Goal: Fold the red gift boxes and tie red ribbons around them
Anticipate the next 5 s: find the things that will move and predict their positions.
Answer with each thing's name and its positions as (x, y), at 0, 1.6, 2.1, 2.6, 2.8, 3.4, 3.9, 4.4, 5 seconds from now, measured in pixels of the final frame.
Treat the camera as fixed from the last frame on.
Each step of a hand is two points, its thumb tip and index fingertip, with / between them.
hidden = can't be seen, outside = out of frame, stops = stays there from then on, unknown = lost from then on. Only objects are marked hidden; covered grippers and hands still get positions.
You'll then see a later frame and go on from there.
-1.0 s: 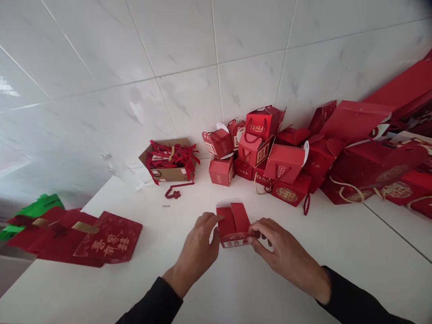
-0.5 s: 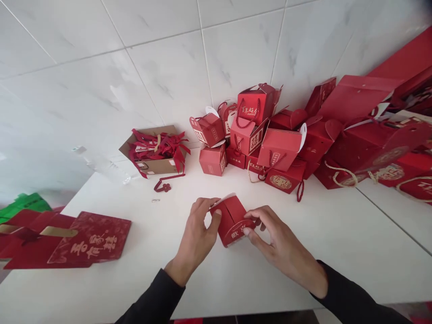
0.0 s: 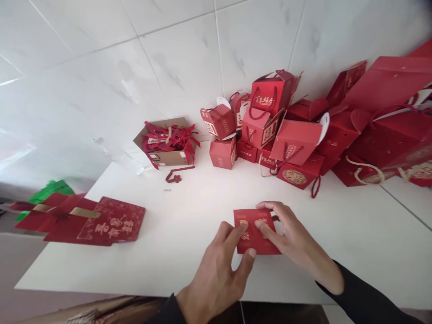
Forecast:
small red gift box with rounded flaps: (255, 231) (253, 242) (270, 251) (264, 245) (260, 238) stops
red satin ribbon: hidden (182, 123) (347, 304) (367, 224) (313, 218) (302, 233) (296, 231) stops
left hand: (251, 248)/(251, 225) (170, 106)/(169, 124) unknown
right hand: (258, 218)/(257, 207) (260, 226)/(255, 216) (350, 245)/(318, 246) (325, 220)/(318, 227) (295, 227)/(286, 241) (284, 226)/(282, 232) (285, 227)/(281, 229) (279, 225)/(274, 225) (274, 227)/(267, 223)

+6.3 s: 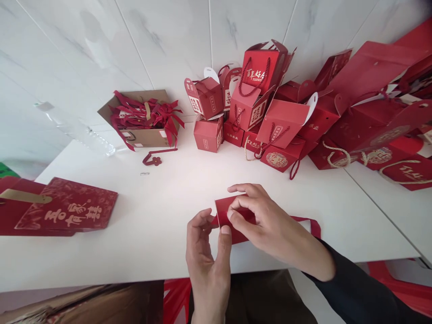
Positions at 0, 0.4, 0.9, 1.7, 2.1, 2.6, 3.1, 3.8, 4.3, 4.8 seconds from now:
small red gift box with rounded flaps: (235, 221) (238, 220) (242, 219) (250, 219) (252, 221) (255, 222) (264, 235) (260, 228) (263, 231) (255, 227)
red satin ribbon: (246, 216) (231, 216) (236, 214) (245, 208) (237, 200) (255, 211) (241, 191) (242, 214) (258, 212) (252, 218)
left hand: (220, 223)/(209, 213) (182, 222)/(184, 227) (210, 230)/(212, 215) (240, 210)/(244, 220) (241, 205)/(251, 215) (239, 203)/(249, 217) (256, 213)/(258, 221) (253, 216)/(256, 219) (247, 218)/(254, 216) (225, 226)/(226, 240)
right hand: (231, 212)/(231, 221) (237, 224)/(234, 191) (272, 211)/(264, 196) (265, 213)/(262, 223) (258, 216)/(260, 225) (271, 204)/(267, 207) (231, 199)/(216, 188) (273, 194)/(261, 202) (262, 202)/(267, 209) (287, 206)/(291, 215)

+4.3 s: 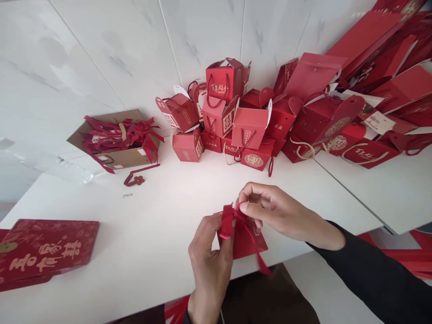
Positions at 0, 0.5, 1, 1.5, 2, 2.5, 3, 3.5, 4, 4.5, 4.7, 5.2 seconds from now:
red satin ribbon: (236, 217) (235, 223) (235, 226) (238, 228) (240, 233) (236, 216) (232, 211) (240, 215) (245, 224) (230, 209) (232, 202) (239, 215)
left hand: (229, 224)/(234, 220) (211, 236)/(214, 250) (234, 250)/(222, 225) (236, 245)/(240, 237) (222, 240)/(227, 239) (219, 221)/(228, 218) (221, 203)/(209, 199) (223, 224)/(203, 210) (201, 232)/(208, 235) (216, 199)/(231, 228) (214, 201)/(207, 194) (238, 221)/(243, 219)
right hand: (237, 207)/(243, 212) (263, 206)/(270, 212) (254, 211)/(248, 201) (252, 213)/(249, 214) (255, 211)/(252, 213) (253, 209)/(249, 209) (239, 225)/(232, 220) (257, 221)/(252, 206) (265, 213)/(266, 216) (240, 226)/(235, 221) (241, 216)/(238, 217) (245, 218)/(238, 213)

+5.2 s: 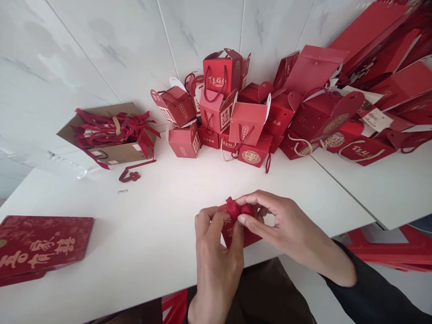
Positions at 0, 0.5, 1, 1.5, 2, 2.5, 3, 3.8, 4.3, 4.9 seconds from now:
small red gift box with rounded flaps: (240, 226) (241, 223) (240, 226) (240, 224) (238, 233) (238, 233) (229, 228) (237, 239) stops
red satin ribbon: (235, 212) (234, 211) (231, 212) (233, 215) (233, 223) (235, 225) (227, 221) (232, 219) (238, 226) (232, 224)
left hand: (234, 218)/(239, 216) (226, 222)/(226, 220) (230, 218)/(228, 205) (213, 219)/(218, 221) (212, 214)/(218, 218) (213, 215)/(216, 213) (206, 210)/(212, 218) (231, 214)/(240, 222) (238, 225)/(246, 231) (237, 222)/(235, 252)
right hand: (241, 214)/(235, 209) (256, 208)/(249, 205) (241, 220)/(229, 211) (250, 213)/(243, 208) (253, 217)/(248, 220) (252, 214)/(246, 209) (252, 206)/(248, 208) (249, 222)/(238, 227) (243, 223)/(230, 229) (239, 222)/(231, 225)

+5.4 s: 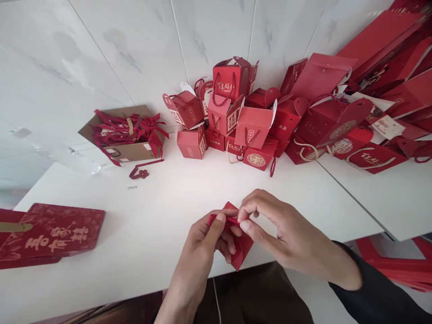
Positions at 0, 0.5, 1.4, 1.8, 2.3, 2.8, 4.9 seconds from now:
small red gift box with rounded flaps: (238, 237) (238, 236) (237, 232) (234, 232) (235, 235) (235, 236) outside
red satin ribbon: (231, 219) (229, 228) (231, 229) (231, 225) (233, 235) (236, 236) outside
left hand: (226, 213)/(239, 220) (231, 233)/(233, 218) (219, 231)/(223, 217) (221, 232)/(229, 235) (226, 251)/(224, 264) (225, 256)/(220, 275) outside
right hand: (245, 223)/(245, 230) (240, 227)/(225, 211) (234, 220)/(232, 229) (238, 219)/(242, 224) (242, 209)/(246, 217) (246, 208)/(250, 215) unknown

